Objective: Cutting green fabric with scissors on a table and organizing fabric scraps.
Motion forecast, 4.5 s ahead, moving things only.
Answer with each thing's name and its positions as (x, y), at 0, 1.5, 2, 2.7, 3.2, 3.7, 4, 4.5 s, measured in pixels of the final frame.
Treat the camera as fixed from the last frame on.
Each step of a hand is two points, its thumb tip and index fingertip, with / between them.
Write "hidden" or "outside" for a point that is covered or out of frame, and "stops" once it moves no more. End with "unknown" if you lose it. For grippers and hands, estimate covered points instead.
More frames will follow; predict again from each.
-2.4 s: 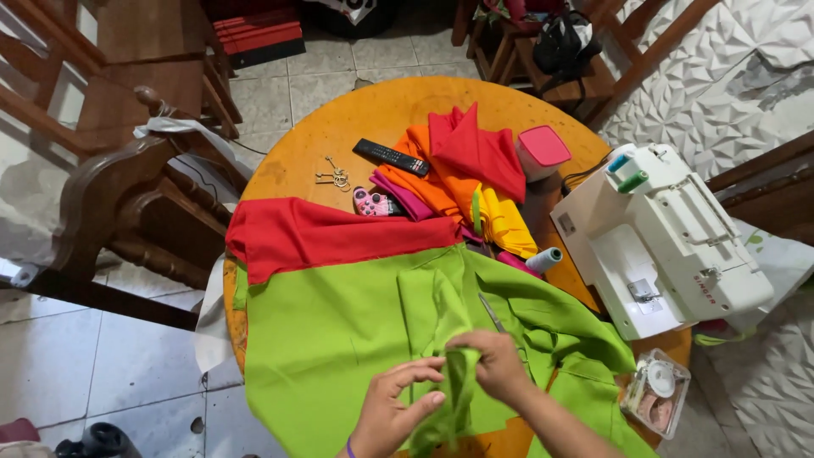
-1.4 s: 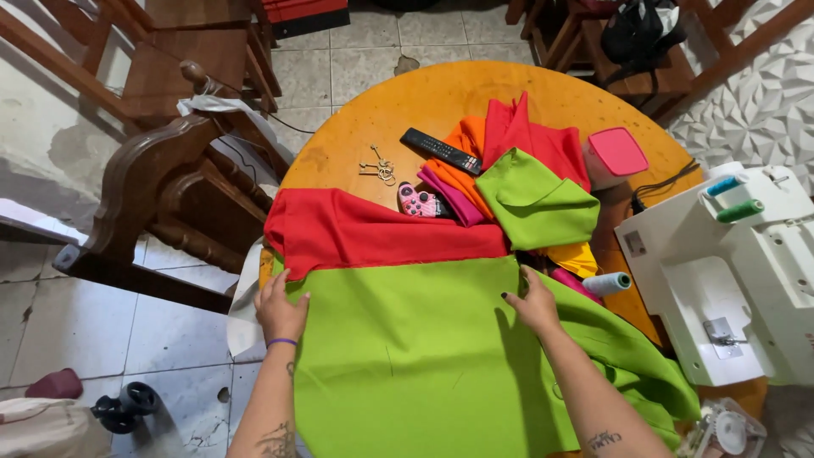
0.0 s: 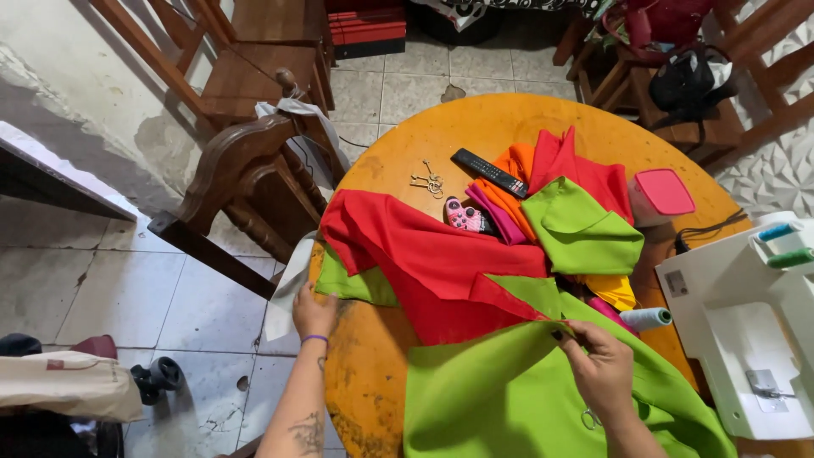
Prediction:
red and green sewn fabric: (426, 274) (439, 377) (414, 356) (414, 332) (413, 354) outside outside outside
rectangular green fabric panel: (490, 388) outside outside (517, 376) (529, 402) outside outside outside
left hand: (333, 294)/(312, 281) outside outside (321, 342)/(308, 342) (262, 310)/(261, 308) (381, 386)/(359, 349) outside outside
right hand: (560, 336)/(561, 321) (507, 440)/(482, 435) outside (508, 312)/(520, 293) (570, 326)/(571, 329) (628, 405)/(626, 396) (554, 451)/outside outside/(518, 440)

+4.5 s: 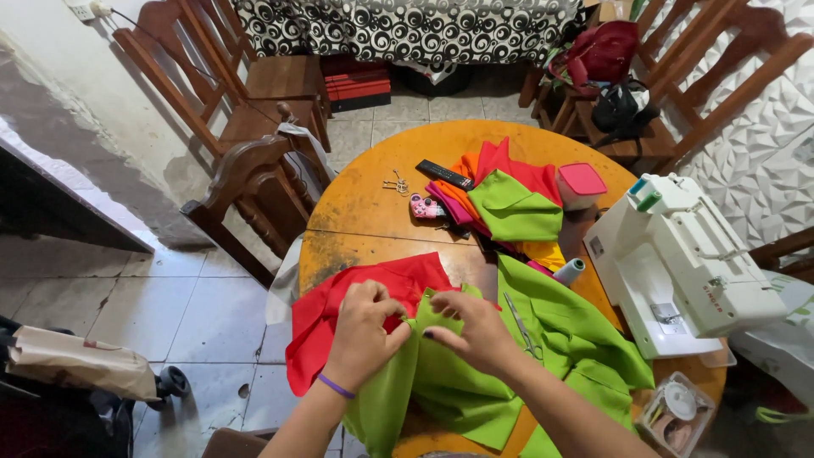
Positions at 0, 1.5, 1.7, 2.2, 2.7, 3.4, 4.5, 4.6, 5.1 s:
red and green sewn fabric: (375, 337) (377, 378) (378, 386) (372, 384) (389, 345) (388, 322) (391, 317) stops
rectangular green fabric panel: (460, 375) (448, 316) (448, 316) (448, 316) (448, 316) (470, 302) (488, 280) (491, 288) (485, 305)
left hand: (405, 321)/(398, 319) (269, 424)/(264, 417) (246, 436)/(240, 427) (255, 414)/(250, 406) (283, 348)/(283, 346) (285, 304)/(273, 283) (482, 301)/(484, 303) (487, 306)/(484, 304) (486, 319)/(489, 313)
right hand: (426, 331)/(431, 303) (454, 369)/(448, 370) (452, 329)/(451, 322) (415, 335)/(417, 340) (447, 326)/(445, 316) (470, 291)/(478, 282) (484, 354)/(478, 360) (475, 369)/(469, 373) (490, 312)/(490, 305)

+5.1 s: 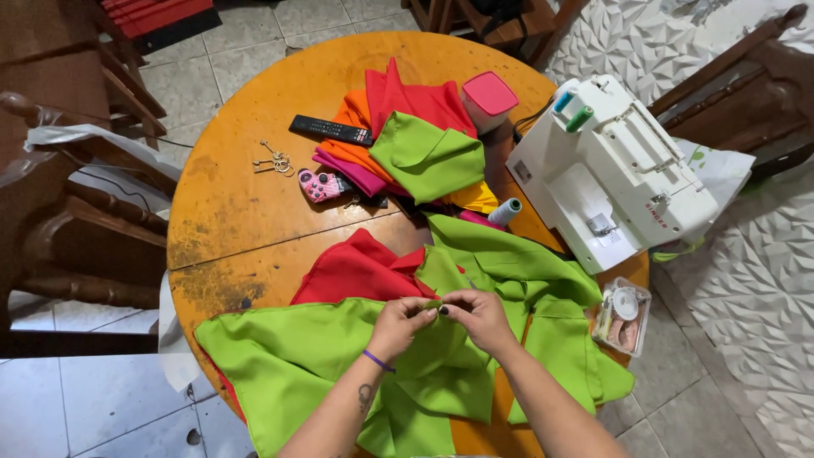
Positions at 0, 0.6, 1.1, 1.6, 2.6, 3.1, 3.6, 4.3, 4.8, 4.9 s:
red and green sewn fabric: (324, 343) (347, 323) (370, 361) stops
rectangular green fabric panel: (452, 356) (513, 347) hidden outside (421, 438) (478, 437) (451, 449) outside outside (309, 425)
left hand: (439, 313)/(439, 304) (424, 336)/(420, 329) (650, 361)/(639, 352) outside outside unknown
right hand: (442, 308)/(439, 299) (608, 336)/(611, 335) (615, 355)/(616, 275) (561, 438)/(533, 429) (423, 290)/(417, 285) (487, 277)/(485, 273) (632, 336)/(628, 324) (490, 400)/(481, 398) (440, 294)/(439, 291) (428, 292)/(428, 288)

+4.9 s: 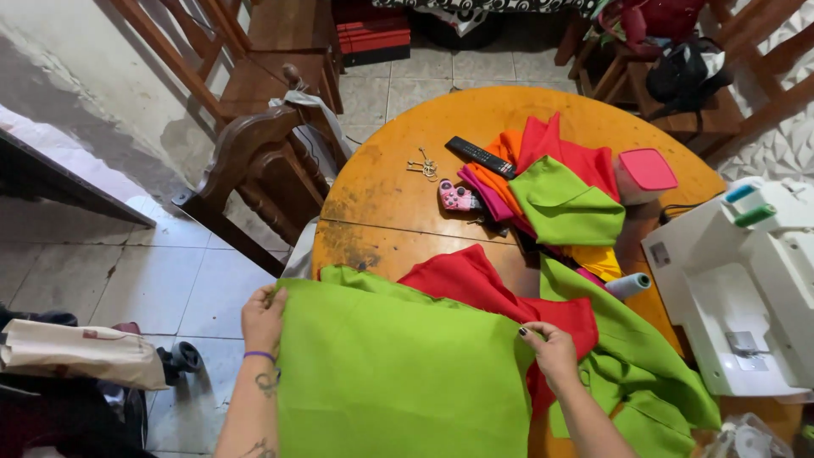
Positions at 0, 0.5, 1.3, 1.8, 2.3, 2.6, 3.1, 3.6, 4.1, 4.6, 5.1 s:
red and green sewn fabric: (458, 282) (451, 287) (466, 287) (448, 322) (443, 329) (446, 310) (446, 273) (449, 291) (458, 348) (580, 357) (582, 348)
rectangular green fabric panel: (402, 375) (415, 362) (430, 376) (449, 350) (444, 357) (428, 334) (430, 294) (435, 311) (457, 439) (439, 362) (441, 360)
left hand: (284, 290)/(282, 286) (332, 270)/(331, 273) (290, 276)/(291, 271) (262, 285)/(264, 278) (259, 298)/(258, 290) (273, 266)/(272, 262) (301, 228)/(297, 220) (296, 251)/(282, 243) (276, 407)/(268, 402) (314, 277)/(304, 276) (336, 285)/(329, 284)
right hand: (521, 331)/(522, 327) (514, 333)/(520, 326) (583, 337)/(590, 325) (652, 281)/(671, 283) (642, 294)/(657, 286) (600, 266)/(602, 250) (584, 225)/(585, 211) (597, 270)/(612, 255) (648, 411)/(660, 399) (559, 260)/(576, 258) (550, 296)/(561, 292)

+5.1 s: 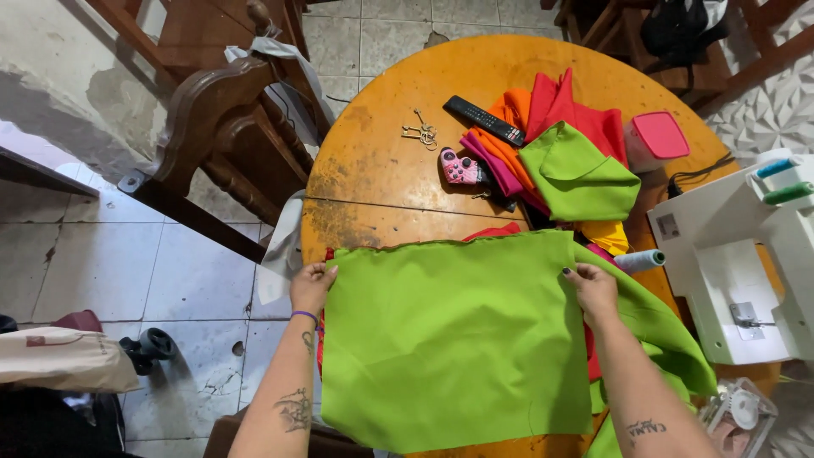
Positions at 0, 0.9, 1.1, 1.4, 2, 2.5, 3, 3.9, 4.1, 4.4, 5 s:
rectangular green fabric panel: (454, 341) (450, 332) (449, 335) (451, 337) (452, 340) (493, 304) (465, 270) (453, 323) (453, 323) (455, 327) (483, 306)
left hand: (335, 267)/(326, 267) (344, 393)/(317, 371) (355, 429)/(326, 407) (355, 427)/(344, 422) (348, 437)/(328, 424) (328, 293)/(315, 284) (329, 367)/(320, 363) (348, 422)/(342, 419) (347, 422)/(336, 414) (342, 416)/(337, 415) outside
right hand: (563, 269)/(573, 264) (563, 401)/(560, 382) (561, 413)/(573, 414) (564, 403)/(583, 411) (569, 406)/(581, 417) (646, 257)/(654, 256) (633, 326)/(621, 326) (582, 387)/(577, 391) (577, 395)/(580, 390) (586, 388)/(592, 402) (694, 139)/(688, 147)

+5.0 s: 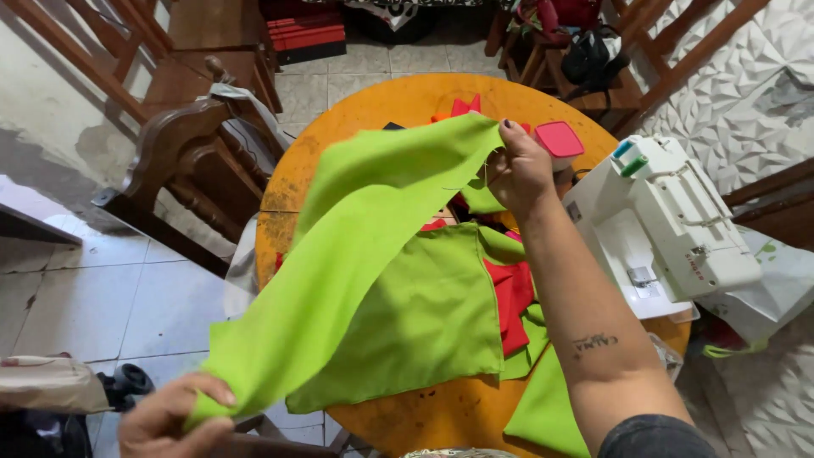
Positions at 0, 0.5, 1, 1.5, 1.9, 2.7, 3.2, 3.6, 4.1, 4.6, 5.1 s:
rectangular green fabric panel: (343, 248) (355, 300) (352, 298) (357, 308) (354, 307) (378, 328) (379, 328) (380, 339) (386, 307) (375, 258) (376, 325)
metal scissors: hidden hidden hidden hidden hidden (533, 322) (543, 403) (449, 397) (482, 303) (613, 242) (498, 357)
left hand: (228, 424)/(216, 432) (411, 436)/(395, 411) (379, 424)/(388, 418) (377, 407)/(383, 396) (396, 417)/(404, 404) (318, 381)/(276, 384) (304, 406)/(273, 414) (310, 416)/(277, 419) (317, 348)/(314, 364) (242, 316)/(257, 303) (318, 410)/(318, 417)
right hand: (502, 123)/(494, 129) (476, 238)/(477, 237) (529, 372)/(530, 365) (521, 330)/(509, 323) (521, 326)/(517, 325) (545, 343)/(542, 350) (503, 431)/(513, 431) (449, 437)/(467, 428) (466, 345)/(477, 351) (524, 287)/(532, 291) (477, 394)/(485, 400)

